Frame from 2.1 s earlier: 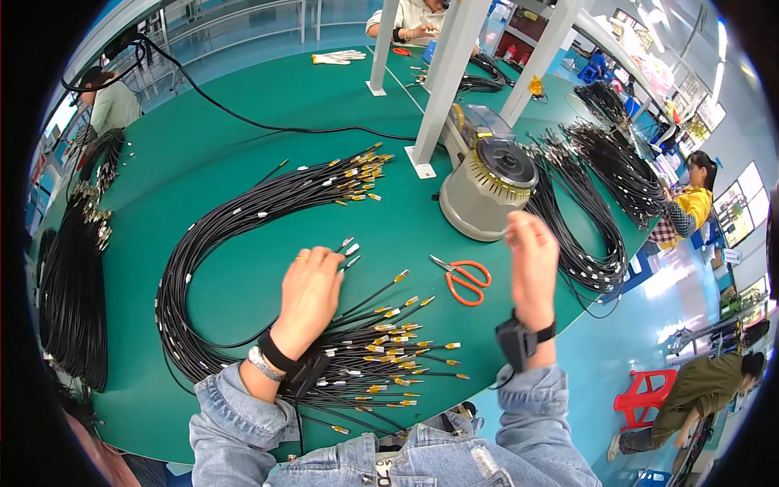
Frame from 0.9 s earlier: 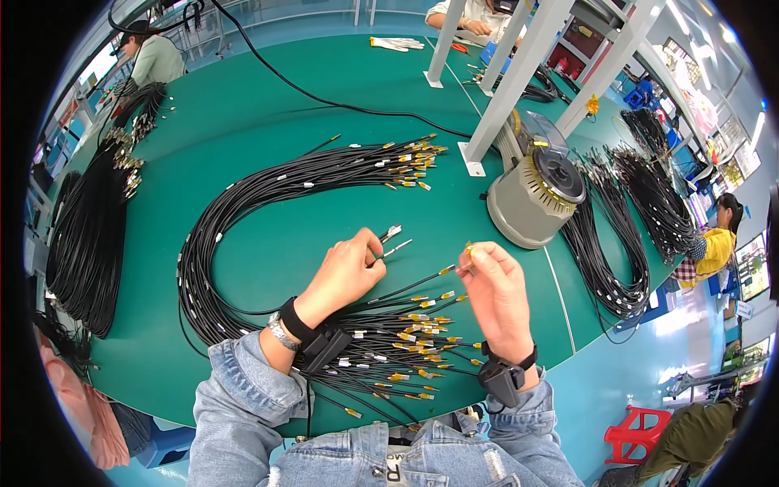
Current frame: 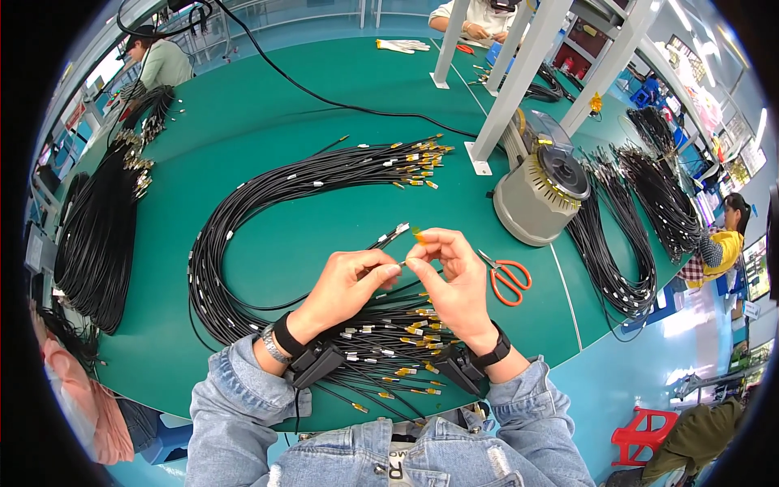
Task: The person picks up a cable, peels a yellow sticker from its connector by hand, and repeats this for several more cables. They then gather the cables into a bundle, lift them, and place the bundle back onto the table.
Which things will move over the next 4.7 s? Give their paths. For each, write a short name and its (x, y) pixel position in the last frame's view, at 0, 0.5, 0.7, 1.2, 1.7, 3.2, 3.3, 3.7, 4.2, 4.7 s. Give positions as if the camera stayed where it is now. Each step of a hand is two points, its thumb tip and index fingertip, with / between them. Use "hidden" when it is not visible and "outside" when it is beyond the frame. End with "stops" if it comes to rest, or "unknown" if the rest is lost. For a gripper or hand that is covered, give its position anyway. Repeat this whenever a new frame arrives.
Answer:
small yellow sticker: (417, 234) (433, 227) (439, 238) (409, 269) (407, 268) (415, 270) (416, 270) (410, 270) stops
left hand: (393, 269)/(394, 275) (385, 279)/(383, 270) (403, 268)/(406, 266) (402, 268)/(411, 265) (402, 269)/(410, 267) (406, 279)/(410, 260) (406, 279)/(410, 260) (404, 271)/(407, 260) (398, 268)/(402, 259) (400, 267)/(403, 265)
right hand: (410, 263)/(420, 234) (419, 261)/(434, 231) (428, 259)/(437, 241) (412, 274)/(413, 273) stops

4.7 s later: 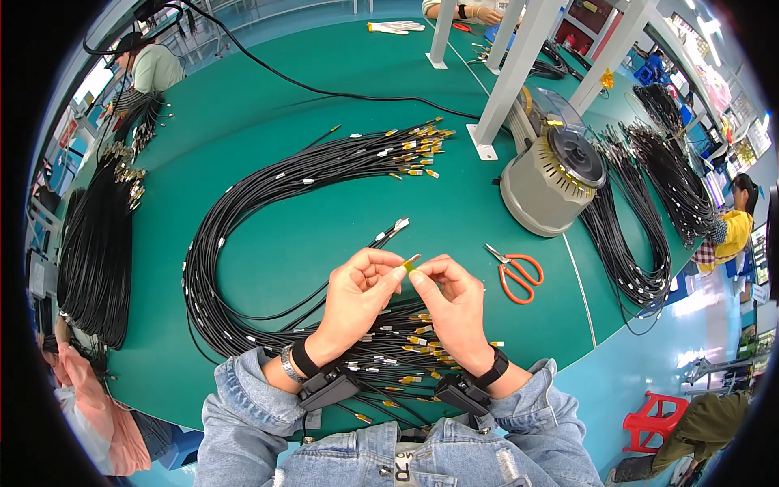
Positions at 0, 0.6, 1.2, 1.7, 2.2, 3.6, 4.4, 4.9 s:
black cable with metal connector: (407, 264) (408, 269) (408, 272) (404, 281) (412, 278) hidden hidden hidden
black cable with metal connector: (391, 233) (391, 233) (391, 233) (391, 233) (391, 233) (411, 250) (416, 261) (416, 262)
small yellow sticker: (409, 265) (410, 268) (409, 272) (405, 281) (423, 273) hidden hidden hidden
left hand: (399, 270)/(402, 268) (397, 271)/(398, 284) (397, 274)/(402, 293) (392, 273)/(396, 302) (388, 278)/(386, 262) (409, 259)/(403, 253) (411, 268)/(405, 264) (410, 269)/(405, 265)
right hand: (413, 277)/(414, 277) (413, 277)/(412, 276) (412, 277)/(413, 277) (411, 278)/(404, 282) (590, 208)/(576, 206) (428, 271)/(429, 267) stops

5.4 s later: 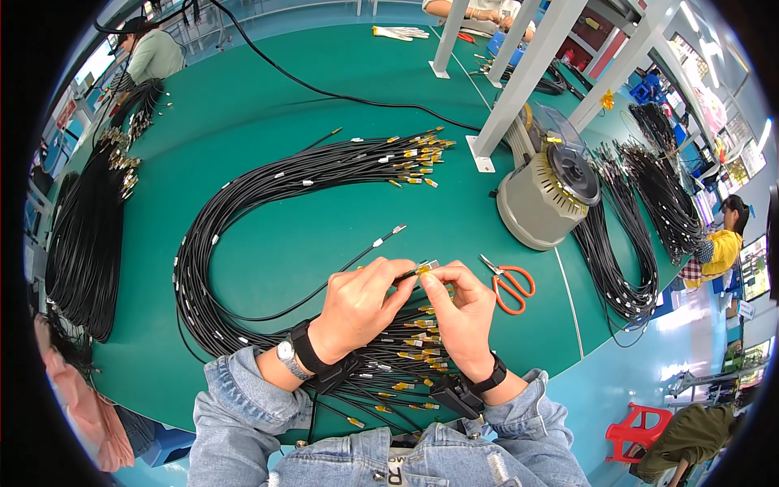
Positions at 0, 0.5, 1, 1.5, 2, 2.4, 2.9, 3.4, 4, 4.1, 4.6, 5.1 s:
black cable with metal connector: (415, 272) (421, 268) (416, 272) (410, 267) (414, 270) (415, 271) (412, 281) (394, 305) (416, 275) stops
black cable with metal connector: (379, 242) (379, 242) (379, 242) (379, 242) (379, 242) (379, 242) (379, 242) (379, 242) (378, 251) (380, 252) (391, 252) (403, 250)
small yellow sticker: (424, 269) (425, 268) (420, 270) (416, 266) (418, 269) (419, 270) (416, 279) (400, 305) hidden hidden hidden hidden
left hand: (409, 278)/(407, 269) (401, 279)/(419, 260) (410, 278)/(416, 261) (407, 278)/(411, 262) (408, 276)/(407, 277) (407, 275)/(405, 284) (405, 278)/(407, 300) (393, 300)/(388, 326) (358, 261)/(359, 252) (354, 261)/(356, 253) (385, 260)/(378, 252) (396, 259)/(394, 249)
right hand: (424, 282)/(424, 276) (424, 281)/(423, 275) (421, 281)/(421, 271) (420, 281)/(420, 275) (420, 279)/(420, 276) (421, 279)/(421, 276) (418, 282)/(417, 279) (408, 299)/(401, 300) (523, 234)/(506, 231) (538, 233)/(522, 230) (599, 213)/(591, 213) (590, 206)/(583, 206)

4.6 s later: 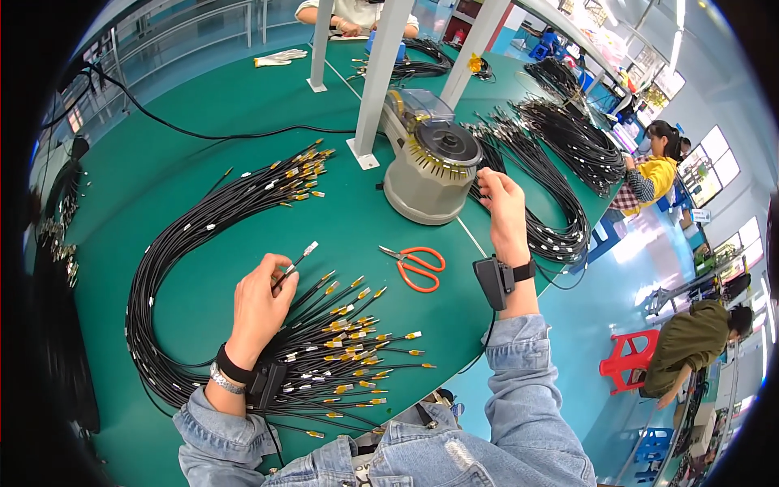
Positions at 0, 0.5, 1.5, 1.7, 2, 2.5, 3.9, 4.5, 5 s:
black cable with metal connector: (292, 268) (298, 263) (313, 275) (314, 275) (313, 276) (314, 276) (313, 281) (304, 273) (312, 278)
small yellow sticker: hidden (471, 164) (319, 275) (318, 273) (317, 273) (318, 273) (319, 278) (307, 270) (314, 276)
left hand: (290, 277)/(282, 271) (296, 272)/(291, 264) (303, 285)/(303, 277) (305, 285)/(304, 276) (306, 286)/(303, 278) (307, 285)/(304, 275) (312, 291)/(313, 276) (307, 284)/(309, 271) (307, 284)/(308, 286)
right hand: (487, 171)/(480, 173) (473, 167)/(466, 169) (328, 284)/(328, 284) (327, 283)/(327, 283) (328, 283)/(327, 282) (327, 282)/(326, 281) (323, 286)/(323, 283) (320, 290)/(317, 271) (321, 283)/(322, 284)

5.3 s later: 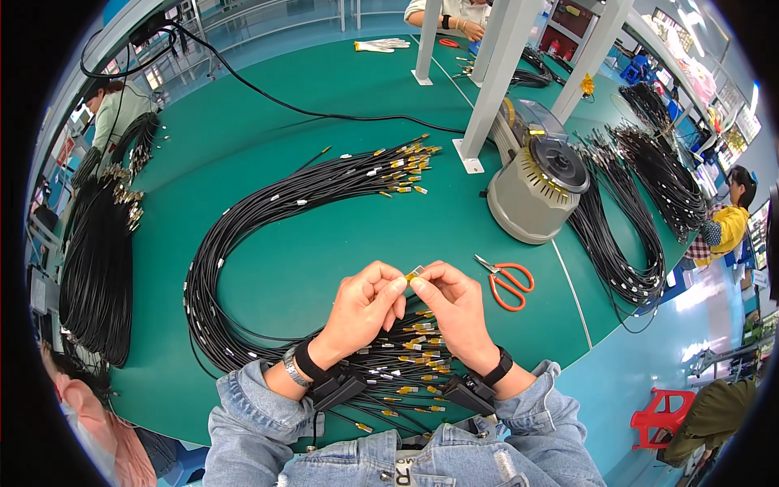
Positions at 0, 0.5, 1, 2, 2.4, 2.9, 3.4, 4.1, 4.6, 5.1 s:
small yellow sticker: hidden hidden hidden hidden hidden hidden (572, 194) (463, 253) (411, 280) (414, 281)
left hand: (401, 282)/(404, 287) (399, 280)/(405, 292) (403, 282)/(407, 300) (396, 293)/(391, 285) (390, 298)/(386, 289) (392, 301)/(390, 295) (392, 282)/(385, 278) (398, 286)/(391, 285) (396, 289)/(389, 290) (396, 290)/(391, 291)

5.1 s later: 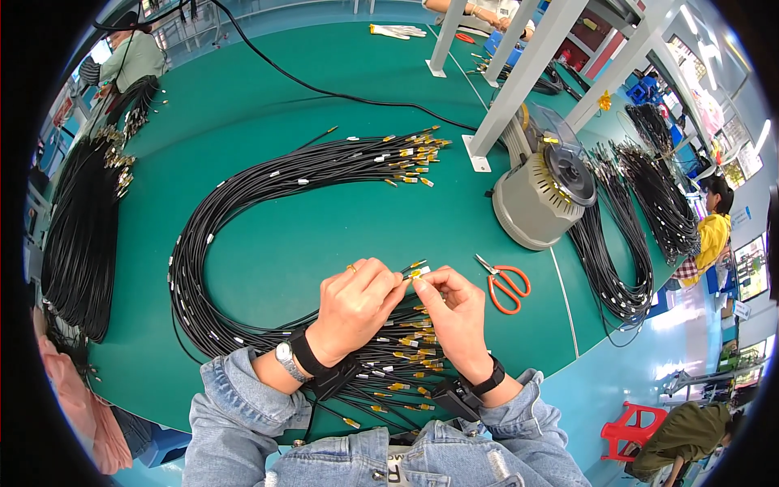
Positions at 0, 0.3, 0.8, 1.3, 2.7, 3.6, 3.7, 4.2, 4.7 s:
black cable with metal connector: (408, 278) (408, 278) (412, 278) (415, 279) (409, 276) (411, 278) (411, 278) (407, 289) (401, 294)
small yellow sticker: (416, 275) (416, 275) (418, 275) (418, 277) (414, 275) (415, 277) (414, 276) (408, 287) (401, 292)
left hand: (397, 283)/(392, 284) (397, 283)/(393, 285) (399, 285)/(402, 280) (400, 285)/(413, 270) (404, 281)/(402, 277) (403, 281)/(401, 284) (403, 280)/(401, 285) (404, 281)/(404, 304) (404, 289)/(401, 303)
right hand: (416, 285)/(416, 285) (416, 284)/(416, 285) (416, 284)/(416, 286) (415, 285)/(415, 285) (416, 282)/(414, 281) (416, 281)/(413, 281) (415, 281)/(413, 280) (413, 285)/(409, 281) (454, 260)/(431, 263)

